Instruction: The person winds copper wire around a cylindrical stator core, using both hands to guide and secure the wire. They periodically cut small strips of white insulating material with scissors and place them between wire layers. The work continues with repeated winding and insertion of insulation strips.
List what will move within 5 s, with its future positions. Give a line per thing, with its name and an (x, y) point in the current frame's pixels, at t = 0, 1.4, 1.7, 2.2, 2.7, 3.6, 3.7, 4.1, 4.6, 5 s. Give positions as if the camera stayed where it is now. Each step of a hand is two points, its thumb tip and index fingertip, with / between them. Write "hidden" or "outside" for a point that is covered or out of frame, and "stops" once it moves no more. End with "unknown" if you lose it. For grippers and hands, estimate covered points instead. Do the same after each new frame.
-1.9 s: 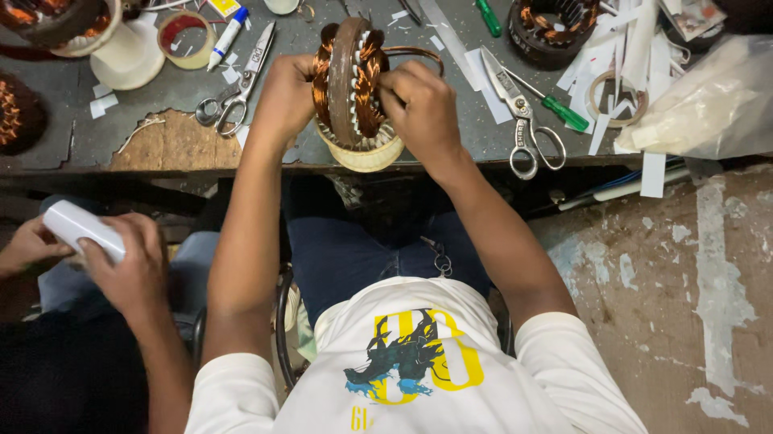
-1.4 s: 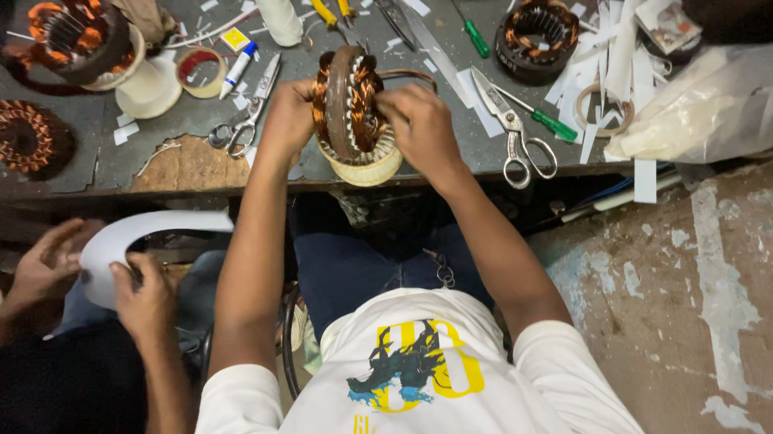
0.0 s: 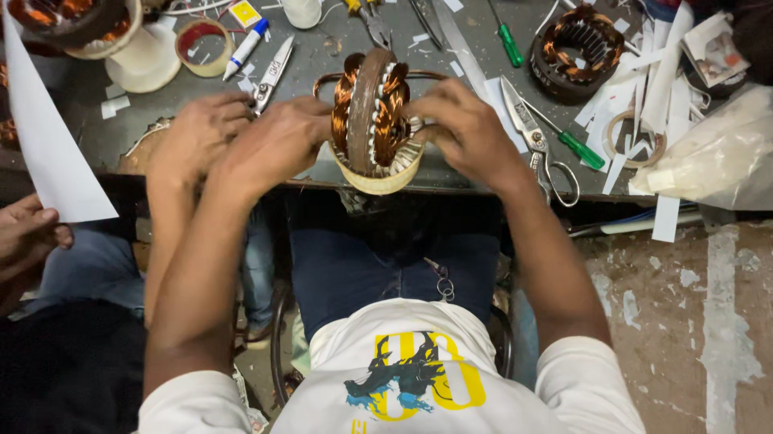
large silver scissors: (535, 141) (535, 141) (537, 145) (539, 170) (537, 184) (565, 179) (562, 181) (531, 197) (481, 236) (484, 233)
short white insulation strip: (504, 113) (504, 113) (504, 113) (504, 113) (504, 113) (446, 220) (441, 229) (476, 235) (471, 182) (473, 185)
long copper wire coil loop: (386, 89) (420, 98) stops
left hand: (314, 138)/(337, 131) (346, 96)/(363, 33) (234, 149)/(231, 132) (110, 291)/(162, 260) (366, 264)/(353, 232) (465, 247)/(502, 237) (460, 234)/(489, 216) (473, 236)/(477, 223) (459, 181)/(459, 171) (462, 184)/(463, 174)
right hand: (417, 136)/(409, 107) (427, 142)/(438, 117) (534, 185)/(540, 179) (523, 203)/(550, 190) (517, 215)/(542, 207) (531, 207)/(533, 206) (527, 211)/(526, 211) (495, 229)/(494, 228) (468, 279)/(470, 267) (471, 269)/(477, 270)

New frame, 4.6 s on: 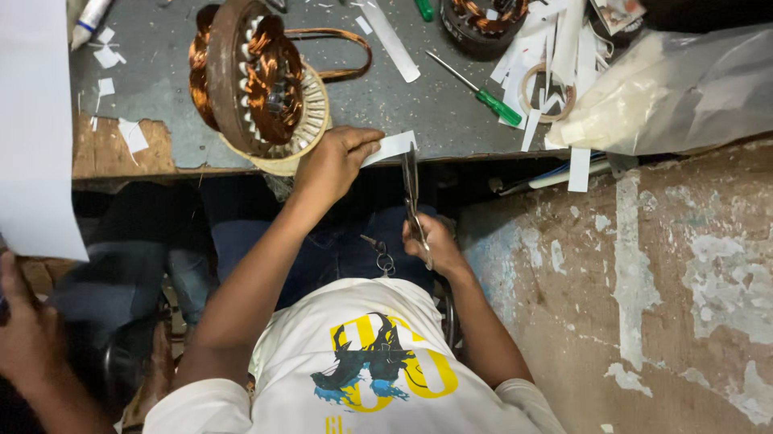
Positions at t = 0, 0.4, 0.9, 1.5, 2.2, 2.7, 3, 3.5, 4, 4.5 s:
large silver scissors: (412, 203) (414, 200) (416, 197) (412, 201) (447, 183) (406, 198) (406, 199) (407, 199) (406, 198) (426, 192)
short white insulation strip: (390, 147) (393, 150) (385, 151) (393, 150) (396, 169) (387, 152) (380, 152) (395, 150) (382, 141) (393, 103)
left hand: (376, 148)/(377, 136) (380, 151)/(382, 139) (382, 149)/(384, 137) (391, 147)/(390, 137) (378, 166)/(382, 156) (371, 153)/(374, 140) (370, 152)/(371, 139) (386, 150)/(389, 136) (376, 137)/(380, 122) (388, 95)/(392, 82)
right hand: (405, 247)/(406, 235) (405, 238)/(412, 237) (409, 239)/(420, 241) (401, 239)/(413, 241) (423, 219)/(420, 214) (399, 238)/(404, 236) (401, 239)/(406, 238) (396, 237)/(405, 236) (407, 236)/(407, 238) (412, 226)/(413, 228)

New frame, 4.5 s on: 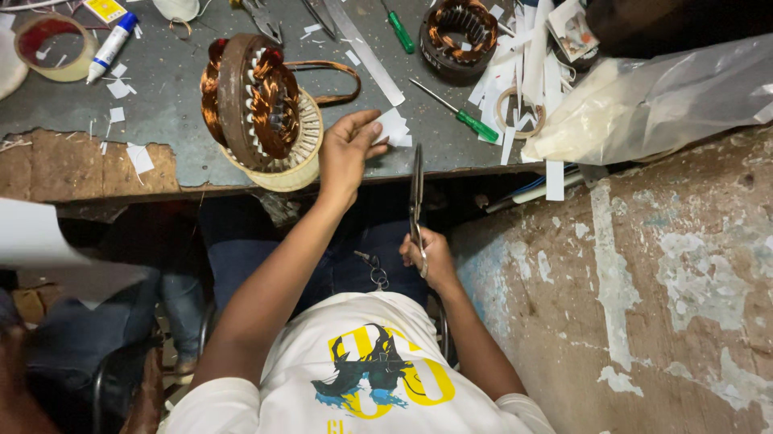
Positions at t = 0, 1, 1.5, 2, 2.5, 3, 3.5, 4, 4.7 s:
large silver scissors: (415, 211) (412, 109) stops
long green-handled screwdriver: (460, 115) (451, 102) (466, 104) (337, 141) (328, 137) (329, 124) (316, 120) (348, 110) (329, 107)
left hand: (375, 124)/(379, 112) (382, 177)/(390, 158) (261, 172)/(234, 112) (249, 133)/(239, 82) (281, 170)/(222, 92) (278, 164)/(242, 111) (275, 160)/(242, 108) (265, 157)/(253, 114) (276, 168)/(231, 88)
right hand: (404, 245)/(405, 246) (456, 107)/(457, 97) (463, 109)/(470, 99) (355, 159)/(325, 130) (351, 155)/(309, 125) (343, 128)/(311, 118) (330, 125)/(306, 115) (369, 128)/(336, 105) (345, 123)/(314, 107)

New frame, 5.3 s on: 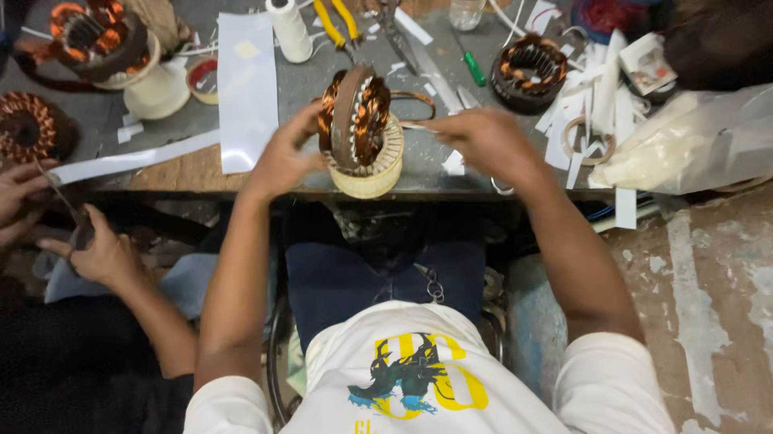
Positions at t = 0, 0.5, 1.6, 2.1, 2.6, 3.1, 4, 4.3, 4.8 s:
long green-handled screwdriver: (435, 129) (526, 139) hidden hidden hidden hidden hidden hidden (553, 143)
long copper wire coil loop: (401, 111) (401, 110) (257, 132) (248, 90) (236, 129) (256, 104) (221, 68) (238, 108) (290, 113)
left hand: (330, 158)/(326, 99) (336, 96)/(333, 86) (229, 152)/(230, 98) (213, 172)/(213, 124) (234, 95)/(249, 60) (276, 156)/(289, 155) (226, 195)/(197, 169) (309, 104)/(240, 12) (337, 143)/(343, 93)
right hand: (450, 141)/(431, 120) (511, 140)/(516, 116) (254, 27)/(253, 21) outside (196, 27)/(161, 21) (226, 1)/outside outside outside (413, 149)/(394, 129)

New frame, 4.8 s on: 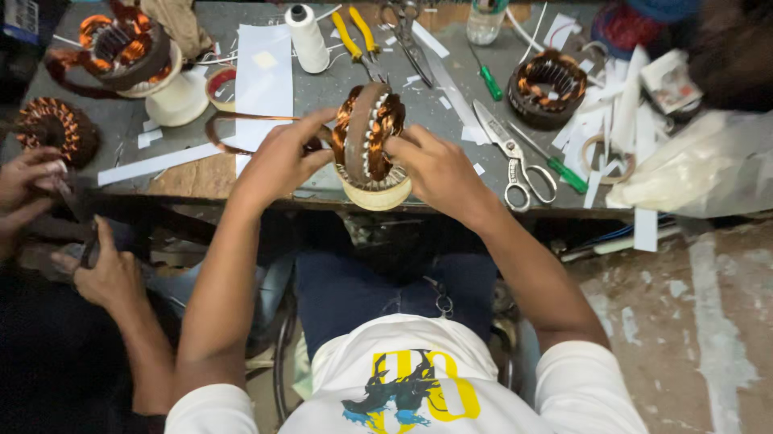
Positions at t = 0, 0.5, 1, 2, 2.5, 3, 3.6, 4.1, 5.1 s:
copper-wound stator core: (368, 133) (349, 148) (354, 150) (358, 139) (356, 136) (350, 136) stops
long copper wire coil loop: (284, 133) (404, 166) (412, 171) (421, 158) (393, 141) (408, 159) (400, 167) (399, 167) (411, 169)
left hand: (332, 160)/(337, 111) (314, 182)/(328, 171) (320, 178)/(336, 161) (311, 169)/(331, 162) (323, 123)/(329, 100) (340, 137)/(334, 123) (339, 140)/(335, 120) (339, 137)/(336, 129) (324, 163)/(330, 149)
right hand: (408, 164)/(388, 145) (448, 194)/(456, 184) (390, 188)/(381, 177) (399, 181)/(387, 175) (391, 147)/(394, 125) (388, 143)/(387, 132) (385, 147)/(382, 137) (399, 143)/(378, 137) (380, 162)/(381, 142)

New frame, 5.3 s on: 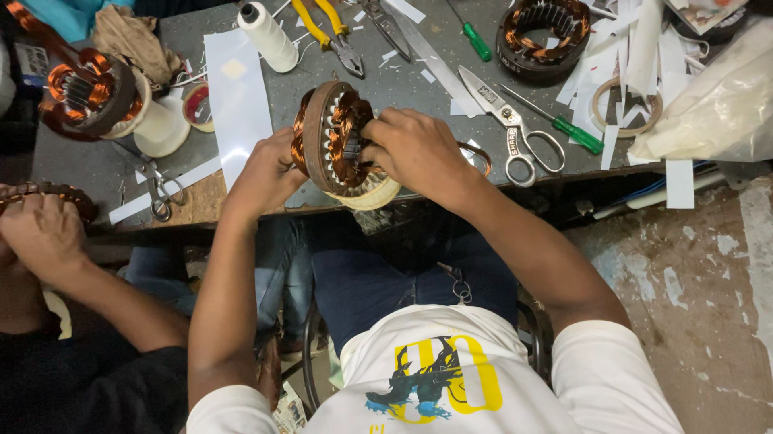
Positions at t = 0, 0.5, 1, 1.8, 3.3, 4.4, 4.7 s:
copper-wound stator core: (333, 137) (338, 137) (347, 139) (347, 136) (339, 142) (360, 125) (370, 118)
long copper wire coil loop: (405, 157) (400, 149) (420, 160) (434, 169) (376, 109) hidden hidden
left hand: (313, 169)/(316, 156) (305, 162)/(319, 146) (313, 165)/(325, 157) (319, 143)/(318, 117) (299, 143)/(283, 113) (325, 146)/(320, 146) (292, 134)/(307, 122)
right hand: (365, 158)/(369, 138) (406, 127)/(393, 129) (468, 134)/(463, 122) (489, 157)/(492, 138) (373, 139)/(364, 127) (391, 125)/(380, 109) (382, 137)/(374, 117)

